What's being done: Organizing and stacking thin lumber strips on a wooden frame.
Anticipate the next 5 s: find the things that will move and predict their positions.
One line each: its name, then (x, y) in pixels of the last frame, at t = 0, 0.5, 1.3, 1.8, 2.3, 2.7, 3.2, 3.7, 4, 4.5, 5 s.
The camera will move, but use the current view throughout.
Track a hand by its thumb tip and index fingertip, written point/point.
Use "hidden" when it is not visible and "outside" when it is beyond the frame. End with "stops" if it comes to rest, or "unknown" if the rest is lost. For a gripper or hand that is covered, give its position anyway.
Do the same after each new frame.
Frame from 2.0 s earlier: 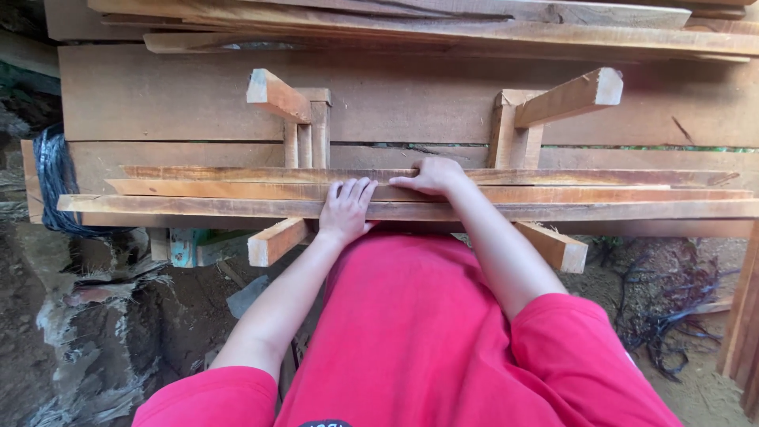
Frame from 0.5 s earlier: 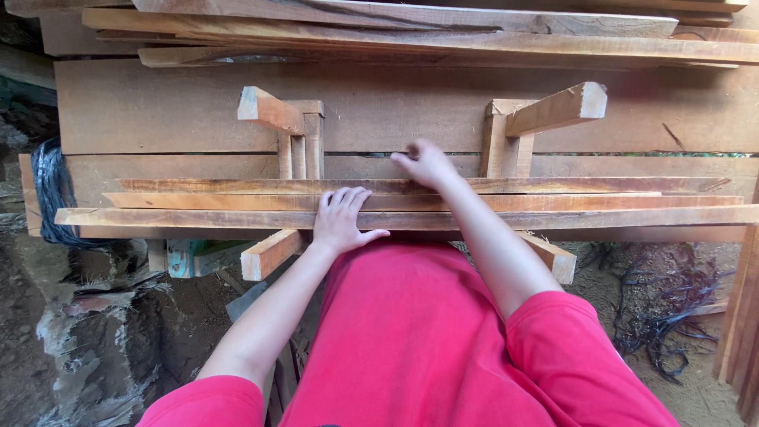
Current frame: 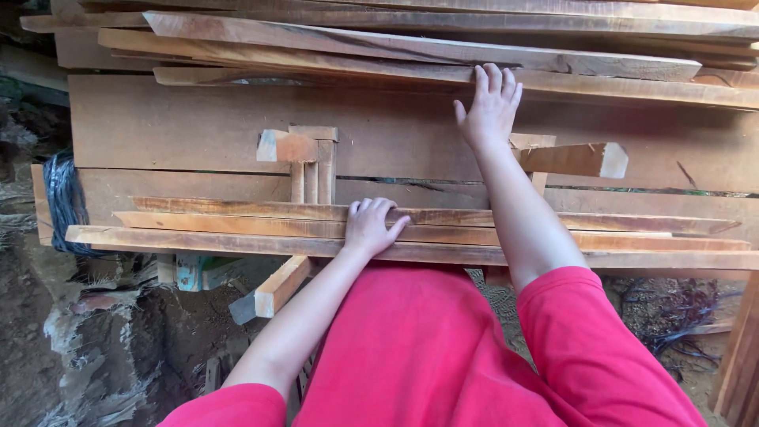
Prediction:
yellowish wooden strip with dark grain: (441, 75) (425, 98) (433, 163) (412, 189) (418, 179) (423, 205) (425, 203) (426, 213) (426, 216) (429, 222) (430, 226)
left hand: (407, 217)/(392, 206) (381, 114)/(365, 67) (388, 164)/(358, 151) (364, 196)/(355, 181) (366, 187)/(370, 171) (382, 198)/(371, 201) (383, 208)/(371, 195) (380, 207)/(376, 200) (396, 239)/(382, 202) (393, 265)/(392, 208) (393, 268)/(393, 213)
right hand: (461, 103)/(483, 68) (454, 110)/(460, 91) (493, 181)/(498, 157) (448, 202)/(445, 181) (438, 193)/(434, 174) (423, 204)/(433, 198) (419, 209)/(433, 194) (418, 217)/(429, 203) (416, 218)/(431, 204) (400, 229)/(427, 220) (399, 231)/(427, 224)

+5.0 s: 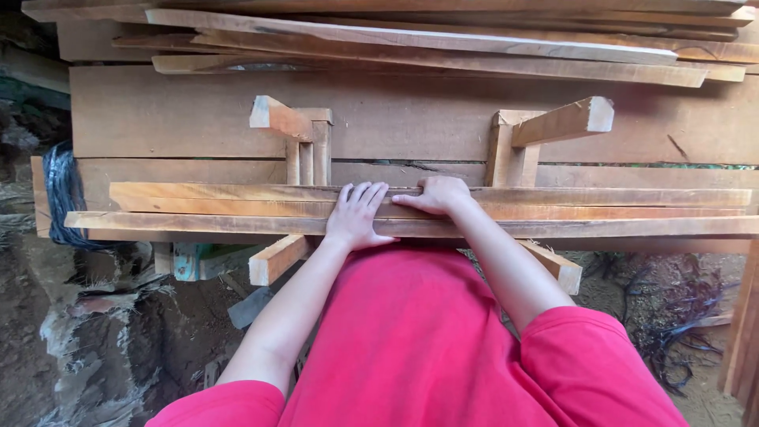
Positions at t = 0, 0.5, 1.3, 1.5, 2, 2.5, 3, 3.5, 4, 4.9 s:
long warped saw-marked wooden strip: (385, 5) (385, 5) (385, 5) outside outside (411, 113) (402, 122) (404, 141) (410, 151) (410, 165)
left hand: (390, 241)/(387, 185) (403, 241)/(387, 180) (382, 20)/outside (352, 17)/outside outside (372, 129)/(373, 102) (373, 138)/(374, 110) (374, 155)/(377, 129) (381, 163)/(385, 141) (385, 162)/(373, 163)
right hand: (394, 199)/(421, 196) (424, 71)/(455, 37) (452, 13)/outside (455, 9)/outside (430, 24)/outside (446, 135)/(456, 109) (432, 143)/(428, 116) (431, 162)/(428, 134) (429, 168)/(427, 145) (417, 160)/(428, 161)

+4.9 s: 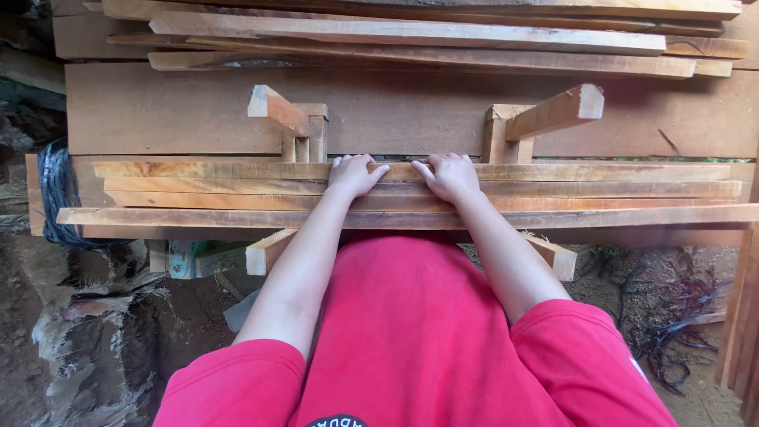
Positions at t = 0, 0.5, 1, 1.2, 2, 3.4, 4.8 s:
long warped saw-marked wooden strip: (409, 171) (410, 170) (408, 190) (407, 195) (406, 195) (410, 192) (412, 190)
left hand: (384, 168)/(372, 169) (381, 187)/(373, 165) (374, 203)/(374, 179) (373, 209)/(374, 186) (380, 220)/(373, 184) (378, 221)/(372, 182) (366, 228)/(370, 209)
right hand: (416, 165)/(427, 166) (411, 177)/(426, 164) (408, 203)/(417, 181) (409, 208)/(417, 186) (410, 208)/(419, 187) (407, 206)/(413, 183) (403, 195)/(410, 182)

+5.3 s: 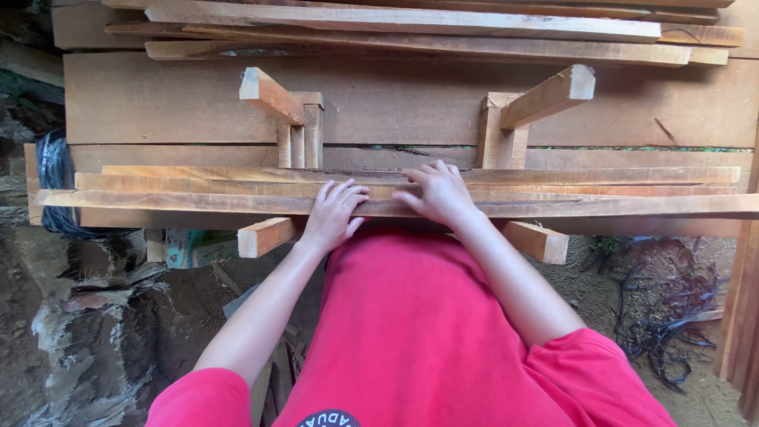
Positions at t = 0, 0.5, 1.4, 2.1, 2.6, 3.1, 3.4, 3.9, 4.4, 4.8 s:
yellowish wooden strip with dark grain: (413, 177) (413, 177) (413, 177) (413, 177) (413, 177) (418, 183) (419, 184) (428, 190) stops
long warped saw-marked wooden strip: (413, 193) (411, 198) (410, 212) (414, 207) (416, 212) (414, 217) (417, 217) (419, 218) (425, 223) (425, 223)
long pale wooden strip with pointed end: (403, 209) (403, 193) (400, 206) (407, 190) (409, 195) (408, 198) (409, 201) (412, 201) (418, 206) (418, 206)
left hand: (362, 220)/(366, 196) (361, 206)/(364, 181) (365, 220)/(366, 199) (378, 225)/(373, 180) (374, 226)/(375, 183) (375, 229)/(374, 186) (375, 230)/(375, 187) (390, 216)/(377, 190) (396, 39)/(375, 20) (368, 17)/outside
right hand: (400, 195)/(404, 178) (424, 215)/(426, 194) (419, 224)/(420, 200) (416, 224)/(422, 179) (396, 174)/(407, 165) (389, 182)/(407, 181) (384, 186)/(408, 183) (387, 177)/(406, 177) (439, 37)/(456, 11) (459, 11)/outside

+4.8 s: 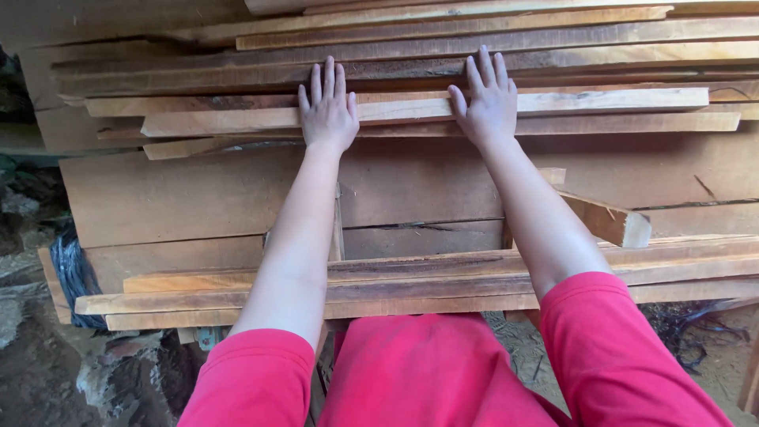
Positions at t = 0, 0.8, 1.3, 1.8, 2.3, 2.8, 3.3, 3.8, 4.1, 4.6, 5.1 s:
wooden strip with dark bark edge: (409, 69) (403, 72) (397, 74) (412, 261) (409, 267) (415, 230) (417, 242) (421, 257) (415, 257) (414, 269) (415, 274)
left hand: (352, 94)/(336, 65) (351, 84)/(329, 60) (350, 101)/(315, 54) (347, 277)/(338, 242) (358, 274)/(351, 244) (372, 238)/(373, 218) (370, 244)/(371, 226) (389, 273)/(374, 248) (397, 316)/(381, 275) (394, 309)/(383, 273) (395, 313)/(392, 287)
right hand: (451, 87)/(471, 58) (457, 83)/(472, 54) (467, 84)/(478, 55) (493, 264)/(491, 231) (477, 278)/(473, 248) (466, 237)/(468, 230) (414, 244)/(428, 236) (407, 253)/(423, 248) (403, 255)/(427, 246) (408, 262)/(419, 247) (413, 275)/(420, 262)

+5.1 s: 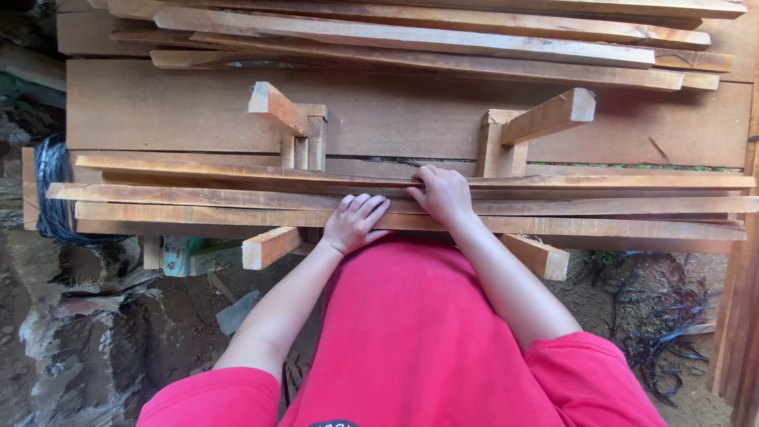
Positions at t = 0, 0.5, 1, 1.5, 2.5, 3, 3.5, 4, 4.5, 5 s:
long warped saw-marked wooden strip: (412, 222) (412, 222) (412, 222) (412, 222) (412, 222) (411, 212) (409, 205) (409, 208) stops
wooden strip with dark bark edge: (413, 184) (412, 188) (411, 184) (410, 182) (403, 199) (409, 206) (406, 201) (406, 199) (406, 203) (406, 205)
long pale wooden strip with pointed end: (404, 205) (404, 205) (404, 205) (404, 205) (401, 195) stops
left hand: (389, 230)/(389, 201) (390, 229)/(389, 203) (390, 230)/(390, 203) (389, 230)/(391, 197) (376, 212)/(375, 189) (359, 222)/(366, 180) (360, 213)/(366, 176) (363, 214)/(367, 174) (364, 217)/(368, 180) (369, 215)/(369, 196)
right hand: (410, 193)/(418, 179) (403, 197)/(415, 189) (404, 195)/(405, 177) (402, 189)/(403, 174) (409, 216)/(409, 192) (429, 228)/(427, 179) (429, 222)/(428, 181) (436, 218)/(431, 173) (429, 222)/(428, 183) (415, 216)/(419, 197)

